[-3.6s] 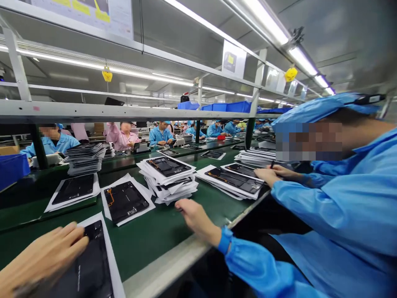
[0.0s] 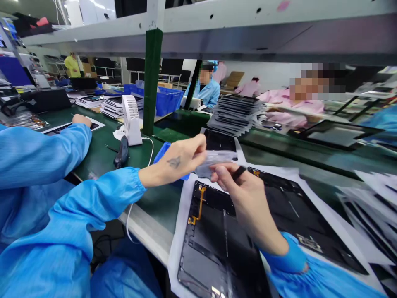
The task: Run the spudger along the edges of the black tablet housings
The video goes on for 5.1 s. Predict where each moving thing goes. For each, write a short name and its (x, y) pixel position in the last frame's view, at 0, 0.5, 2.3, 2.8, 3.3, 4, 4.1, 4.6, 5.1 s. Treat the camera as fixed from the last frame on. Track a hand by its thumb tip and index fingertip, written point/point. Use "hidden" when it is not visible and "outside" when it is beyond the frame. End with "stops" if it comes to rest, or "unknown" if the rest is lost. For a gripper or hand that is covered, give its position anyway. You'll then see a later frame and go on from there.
small clear plastic bag of parts: (214, 162) (224, 189) (212, 202) (214, 205) (209, 191) (172, 152) (176, 156) (172, 161) (167, 155)
black spudger: (236, 175) (259, 204) (226, 201) (228, 200) (235, 197) (198, 169) (194, 166) (179, 155) (179, 147)
left hand: (205, 154)/(199, 157) (206, 189)/(199, 191) (198, 207)/(203, 208) (200, 210)/(205, 210) (198, 192)/(198, 191) (169, 156)/(168, 159) (171, 158)/(169, 160) (162, 153)/(162, 156) (150, 181)/(150, 184)
right hand: (215, 166)/(211, 174) (230, 196)/(244, 216) (209, 199)/(215, 215) (212, 200)/(213, 210) (221, 188)/(220, 202) (209, 195)/(199, 193) (205, 185)/(196, 172) (180, 156)/(181, 150) (173, 152)/(176, 149)

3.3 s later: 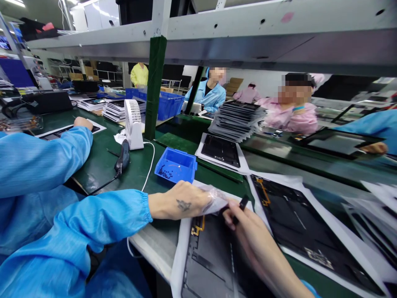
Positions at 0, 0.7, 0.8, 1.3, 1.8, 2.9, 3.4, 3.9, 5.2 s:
small clear plastic bag of parts: (214, 200) (174, 157) (177, 161) (173, 165) (170, 155) stops
black spudger: (241, 207) (201, 176) (197, 173) (181, 160) (181, 152) outside (223, 292) (229, 285) (230, 281)
left hand: (202, 200)/(201, 199) (172, 161)/(170, 164) (174, 164)/(171, 165) (165, 158)/(164, 161) (153, 188)/(153, 192) (179, 250)/(177, 240) (205, 269)/(201, 258) (213, 273)/(208, 266) (208, 267)/(211, 273)
right hand: (226, 198)/(225, 212) (213, 204)/(202, 201) (209, 193)/(199, 179) (182, 162)/(184, 155) (175, 157)/(178, 154) outside (204, 284)/(205, 296) (211, 276)/(205, 281) (215, 276)/(210, 284)

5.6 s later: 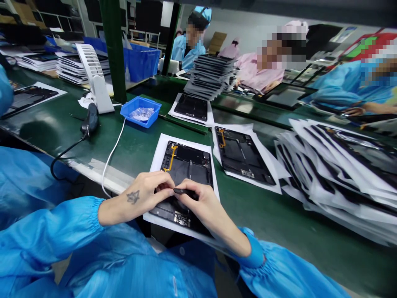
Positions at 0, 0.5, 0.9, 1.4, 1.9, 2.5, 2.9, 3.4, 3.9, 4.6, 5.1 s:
black spudger: (185, 192) (185, 192) (183, 193) (182, 193) (181, 196) (170, 213) (172, 211) (168, 234) (160, 233) (156, 235) (157, 235)
left hand: (171, 189)/(172, 192) (169, 189)/(172, 191) (168, 188)/(174, 190) (167, 187)/(170, 191) (165, 190)/(169, 195) (162, 198)/(167, 196) (166, 197)/(169, 199) (150, 197)/(152, 199) (149, 199)/(151, 199) (136, 203)/(149, 197) (142, 208)/(151, 199)
right hand: (176, 192)/(174, 197) (176, 192)/(171, 196) (177, 194)/(171, 198) (175, 193)/(170, 198) (176, 197)/(170, 199) (178, 201)/(173, 208) (179, 200)/(173, 207) (171, 210)/(159, 204) (166, 210)/(155, 209) (163, 213)/(153, 205) (162, 213)/(155, 211)

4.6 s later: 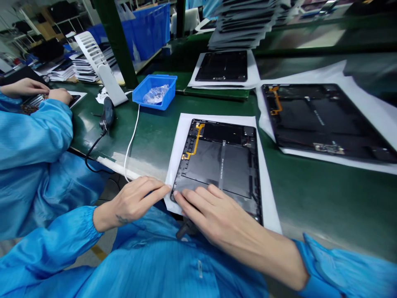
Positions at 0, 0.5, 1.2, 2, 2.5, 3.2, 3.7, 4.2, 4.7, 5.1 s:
black spudger: (184, 229) (184, 230) (184, 229) (186, 231) (187, 231) (220, 238) (188, 204) (207, 245) (210, 259) (256, 201)
left hand: (158, 196)/(171, 189) (164, 201)/(173, 191) (157, 194)/(175, 188) (158, 193)/(177, 189) (158, 191)/(176, 187) (163, 193)/(175, 188) (171, 193)/(176, 191) (173, 193)/(176, 193) (180, 193)/(177, 199) (187, 190)/(187, 193)
right hand: (189, 206)/(178, 197) (187, 207)/(180, 203) (190, 205)/(179, 201) (193, 205)/(181, 201) (192, 205)/(180, 198) (195, 218)/(182, 213) (193, 223)/(183, 213) (193, 222)/(186, 209) (194, 224)/(185, 214) (221, 192)/(204, 193)

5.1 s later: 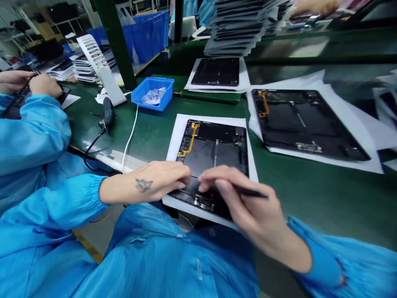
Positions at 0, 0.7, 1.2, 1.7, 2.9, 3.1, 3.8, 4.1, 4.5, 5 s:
black spudger: (242, 190) (204, 192) (204, 189) (201, 199) (207, 186) (208, 187) (206, 189) (189, 220) (183, 219) (180, 217)
left hand: (182, 184)/(183, 188) (187, 172)/(189, 166) (190, 175)/(187, 178) (188, 181)/(185, 186) (185, 180)/(188, 181) (185, 179)/(187, 181) (184, 183)/(184, 184) (167, 185)/(169, 187) (166, 185)/(166, 187) (159, 189)/(171, 185)
right hand: (212, 183)/(197, 186) (198, 187)/(194, 193) (198, 185)/(194, 191) (198, 189)/(198, 198) (189, 181)/(191, 192) (190, 183)/(190, 192) (191, 183)/(190, 193) (190, 199)/(176, 191) (190, 198)/(174, 195) (185, 197)/(173, 194)

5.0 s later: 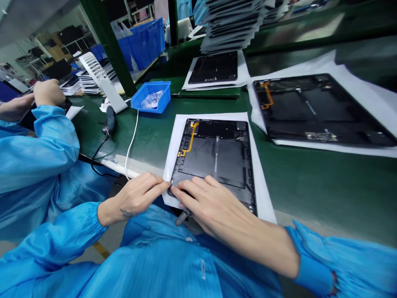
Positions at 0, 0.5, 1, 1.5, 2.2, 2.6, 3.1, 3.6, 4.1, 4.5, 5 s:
black spudger: (182, 217) (182, 216) (210, 197) hidden hidden hidden hidden hidden hidden hidden hidden
left hand: (159, 190)/(172, 185) (160, 195)/(175, 187) (157, 183)/(166, 180) (166, 179)/(165, 181) (170, 195)/(180, 177) (171, 192)/(181, 178) (172, 191)/(181, 179) (171, 193)/(181, 176) stops
right hand: (186, 197)/(175, 194) (188, 198)/(174, 193) (198, 187)/(181, 184) (190, 181)/(182, 151) (193, 195)/(171, 185) (192, 195)/(172, 185) (175, 196)/(178, 196) (193, 192)/(178, 184) (186, 195)/(172, 187) (180, 197)/(175, 195) (191, 197)/(173, 185)

